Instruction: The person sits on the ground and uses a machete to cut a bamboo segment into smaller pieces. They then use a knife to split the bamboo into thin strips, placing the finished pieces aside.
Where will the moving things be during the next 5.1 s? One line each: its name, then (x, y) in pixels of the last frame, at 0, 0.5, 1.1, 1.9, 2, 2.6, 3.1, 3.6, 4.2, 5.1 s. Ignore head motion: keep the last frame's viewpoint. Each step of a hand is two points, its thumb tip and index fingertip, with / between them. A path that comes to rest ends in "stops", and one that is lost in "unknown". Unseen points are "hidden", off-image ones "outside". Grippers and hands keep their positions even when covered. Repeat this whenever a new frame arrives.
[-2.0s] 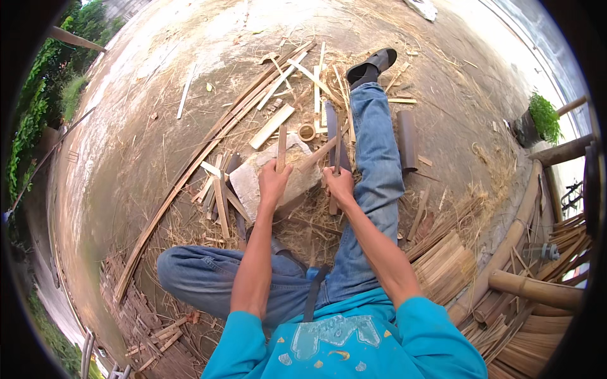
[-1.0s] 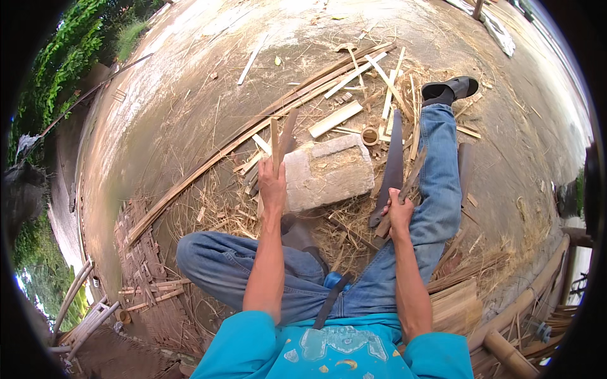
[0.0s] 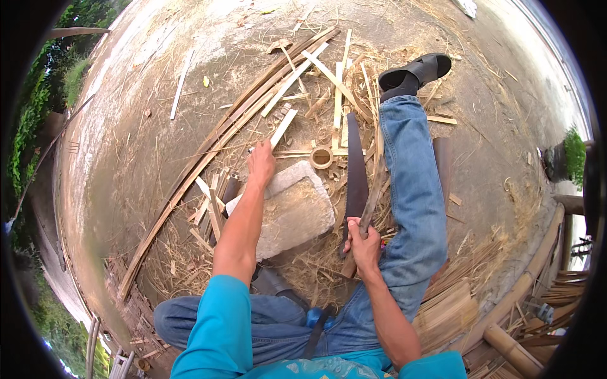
machete with wooden handle: (368, 213) (348, 205) (346, 216) (290, 230) (290, 230) (299, 229) (307, 215) (329, 210) (357, 216) (271, 230)
wide split bamboo piece: (281, 131) (277, 177) (277, 234) (283, 240) (282, 241) (283, 271) (290, 245) (279, 269) (213, 236) (233, 262)
left hand: (269, 154)/(268, 146) (293, 199)/(292, 180) (284, 224)/(282, 208) (296, 224)/(300, 213) (296, 224)/(300, 213) (231, 174)/(222, 117) (273, 192)/(272, 184) (272, 211)/(273, 206) (213, 199)/(199, 191) (223, 236)/(223, 236)
right hand: (349, 221)/(348, 220) (327, 217)/(329, 201) (326, 239)/(334, 217) (300, 256)/(293, 229) (301, 256)/(293, 228) (306, 258)/(308, 225) (312, 249)/(317, 208) (327, 239)/(333, 217) (337, 219)/(342, 222) (266, 250)/(271, 235)

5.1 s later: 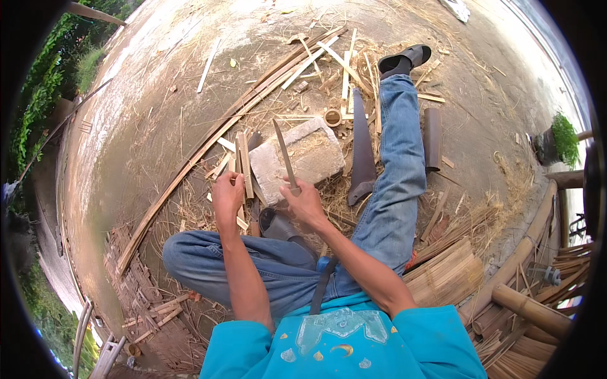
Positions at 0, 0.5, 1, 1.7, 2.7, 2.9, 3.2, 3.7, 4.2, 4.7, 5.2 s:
machete with wooden handle: (289, 171) (375, 179) (353, 158) (464, 213) (443, 178) (440, 181) (438, 183) (439, 183) (435, 187) (435, 192) (434, 206)
thin bamboo strip with pale inner face: hidden hidden (312, 201) (470, 180) (432, 150) (430, 151) (428, 154) (427, 153) (425, 154) (424, 161) (426, 174)
dark brown half-round bamboo segment: (432, 139) (432, 139) (432, 139) (432, 139) (432, 146) (431, 146) (429, 146) (428, 147) (426, 148) (425, 156) (425, 172)
left hand: (245, 175)/(243, 179) (325, 216)/(324, 214) (280, 190)/(284, 191) (252, 160)/(257, 138) (276, 160)/(279, 144) (279, 159)/(281, 142) (282, 157)/(285, 142) (313, 147)/(315, 131) (322, 152)/(323, 137) stops
right hand: (284, 187)/(288, 178) (362, 182)/(364, 174) (345, 190)/(346, 179) (454, 205)/(453, 205) (431, 176)/(432, 177) (431, 179)/(432, 177) (430, 179)/(433, 178) (428, 181)/(432, 178) (427, 183)/(430, 179) (424, 191)/(430, 185) (424, 207)/(430, 200)

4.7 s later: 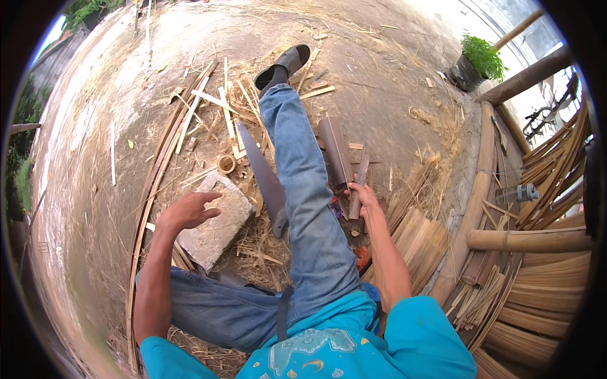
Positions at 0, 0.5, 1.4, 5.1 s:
machete with wooden handle: (360, 180) (365, 194) (383, 210) hidden
thin bamboo strip with pale inner face: (340, 153) (345, 167) (369, 175) (372, 204)
dark brown half-round bamboo segment: (334, 152) (339, 168) (342, 183) (342, 183)
left hand: (220, 212)/(219, 194) (222, 213)/(221, 194) (222, 214)/(222, 195) (195, 217)/(189, 199)
right hand: (348, 185)/(353, 175) (355, 200)/(359, 189) (374, 209)/(377, 201) unknown

